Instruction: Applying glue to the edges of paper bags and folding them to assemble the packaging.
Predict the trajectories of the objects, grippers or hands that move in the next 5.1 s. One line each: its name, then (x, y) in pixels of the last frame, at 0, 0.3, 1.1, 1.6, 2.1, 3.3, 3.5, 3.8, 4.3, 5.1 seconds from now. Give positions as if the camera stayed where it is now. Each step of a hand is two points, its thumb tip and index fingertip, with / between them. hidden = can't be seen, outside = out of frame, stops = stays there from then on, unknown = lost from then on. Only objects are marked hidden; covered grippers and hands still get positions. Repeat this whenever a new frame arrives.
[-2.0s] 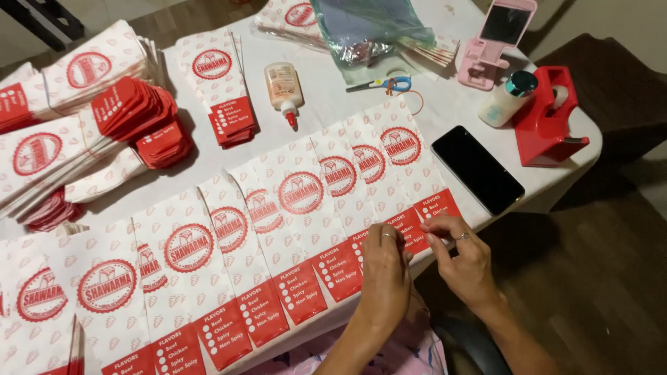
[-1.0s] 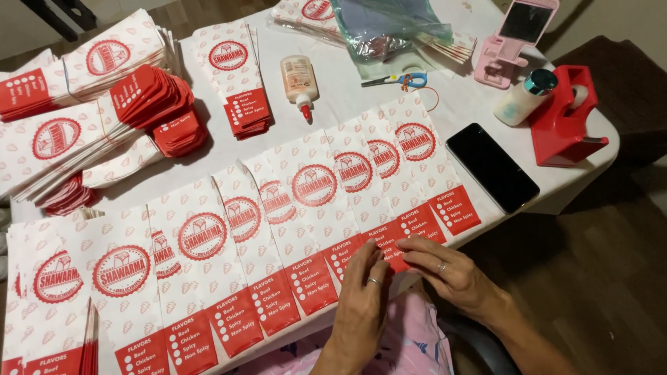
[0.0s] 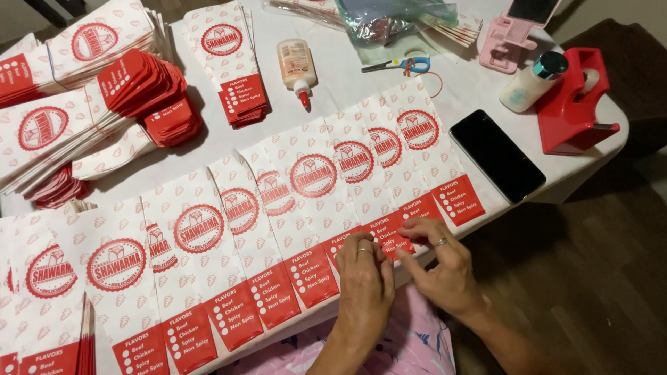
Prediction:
left hand: (381, 259)/(380, 258) (376, 260)/(381, 251) (376, 275)/(387, 253) (346, 286)/(343, 269) (339, 289)/(347, 279) (338, 283)/(339, 266) (340, 280)/(340, 265) (318, 303)/(313, 289) (303, 308)/(297, 295) (303, 299)/(300, 304)
right hand: (398, 248)/(404, 228) (413, 241)/(407, 236) (410, 242)/(402, 235) (373, 284)/(362, 268) (374, 274)/(366, 258) (367, 260)/(360, 251) (362, 265)/(359, 254) (368, 265)/(364, 253) (337, 309)/(324, 290) (328, 289)/(336, 288)

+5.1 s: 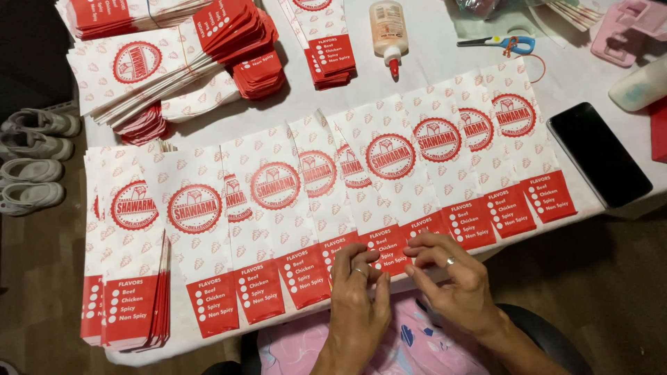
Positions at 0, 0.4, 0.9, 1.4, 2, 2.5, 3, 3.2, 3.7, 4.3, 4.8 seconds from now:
left hand: (380, 272)/(377, 277) (367, 277)/(373, 263) (370, 275)/(378, 259) (366, 296)/(371, 284) (328, 304)/(332, 292) (332, 287)/(331, 293) (320, 289)/(322, 280) (336, 280)/(326, 271) (315, 294)/(328, 280) (288, 315)/(285, 298) (291, 316)/(286, 307)
right hand: (409, 266)/(417, 267) (406, 259)/(406, 250) (408, 258)/(404, 249) (410, 254)/(406, 245) (364, 301)/(358, 280) (359, 281)/(358, 276) (355, 277)/(355, 265) (355, 278)/(354, 264) (363, 273)/(351, 261) (318, 312)/(313, 294) (322, 303)/(316, 295)

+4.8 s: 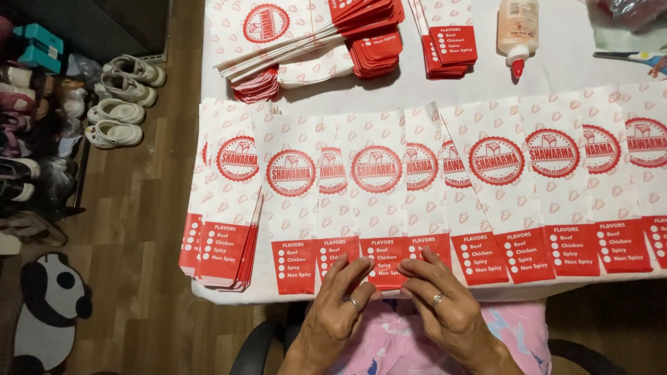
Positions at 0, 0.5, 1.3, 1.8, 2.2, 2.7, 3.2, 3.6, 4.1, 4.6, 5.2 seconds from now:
left hand: (375, 296)/(371, 285) (375, 276)/(362, 280) (361, 281)/(370, 268) (324, 295)/(320, 276) (319, 302)/(323, 287) (321, 301)/(323, 287) (325, 284)/(321, 287) (319, 278)/(314, 284) (327, 277)/(309, 268) (315, 284)/(316, 272) (277, 302)/(269, 279)
right hand: (407, 291)/(403, 281) (397, 277)/(399, 264) (402, 280)/(398, 267) (347, 302)/(343, 282) (358, 304)/(351, 285) (354, 294)/(349, 281) (351, 282)/(350, 278) (342, 277)/(347, 268) (353, 278)/(347, 271) (353, 278)/(347, 271) (296, 307)/(294, 286)

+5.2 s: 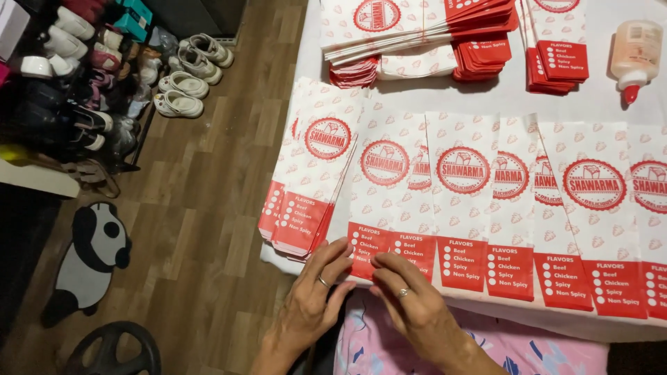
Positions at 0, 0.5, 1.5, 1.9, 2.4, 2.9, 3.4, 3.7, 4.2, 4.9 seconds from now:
left hand: (352, 281)/(351, 257) (351, 284)/(354, 271) (349, 278)/(353, 265) (350, 275)/(352, 265) (351, 267)/(343, 266) (347, 263)/(345, 255) (346, 263)/(346, 252) (355, 264)/(338, 246) (340, 264)/(338, 249) (348, 258)/(341, 247)
right hand: (371, 289)/(374, 269) (384, 292)/(380, 276) (380, 292)/(378, 270) (385, 281)/(377, 272) (377, 271)/(386, 279) (381, 271)/(380, 268) (385, 271)/(382, 267) stops

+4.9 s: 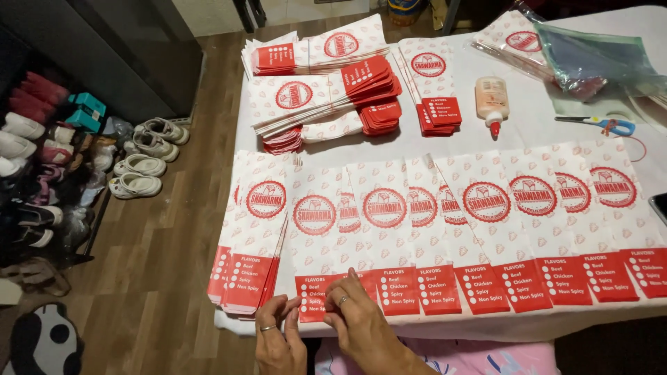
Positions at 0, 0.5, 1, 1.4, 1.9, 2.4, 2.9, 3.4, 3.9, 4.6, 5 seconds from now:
right hand: (328, 313)/(329, 310) (333, 310)/(327, 312) (425, 345)/(430, 336) (408, 364)/(401, 335) (428, 347)/(408, 325) (405, 344)/(399, 328) (436, 334)/(428, 329) (398, 351)/(397, 330) (419, 333)/(409, 323) (411, 355)/(399, 329) (477, 334)/(456, 317)

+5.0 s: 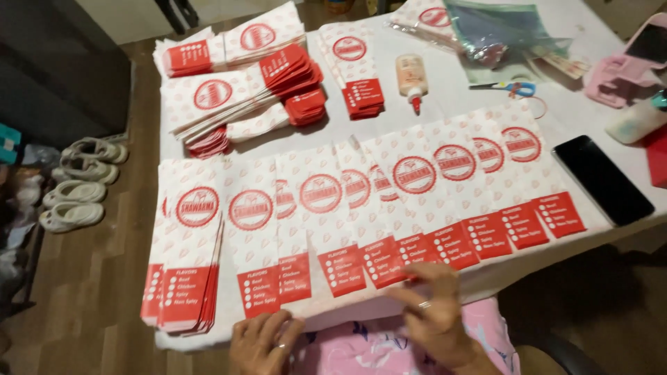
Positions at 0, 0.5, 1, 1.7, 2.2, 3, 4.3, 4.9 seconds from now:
bunch of shawarma paper bags: hidden hidden hidden (383, 209) (376, 203) (336, 199) (361, 208) (372, 221)
left hand: (287, 336)/(299, 316) (258, 260)/(236, 234) (278, 251)/(253, 229) (340, 239)/(314, 216) (366, 218)/(345, 198) (333, 216)/(328, 189) (342, 227)/(329, 206) (321, 231)/(298, 199)
right hand: (415, 299)/(391, 287) (544, 191)/(566, 183) (522, 191)/(557, 181) (459, 220)/(451, 204) (386, 227)/(385, 194) (410, 212)/(392, 197) (435, 234)/(482, 168) (433, 225)/(446, 191)

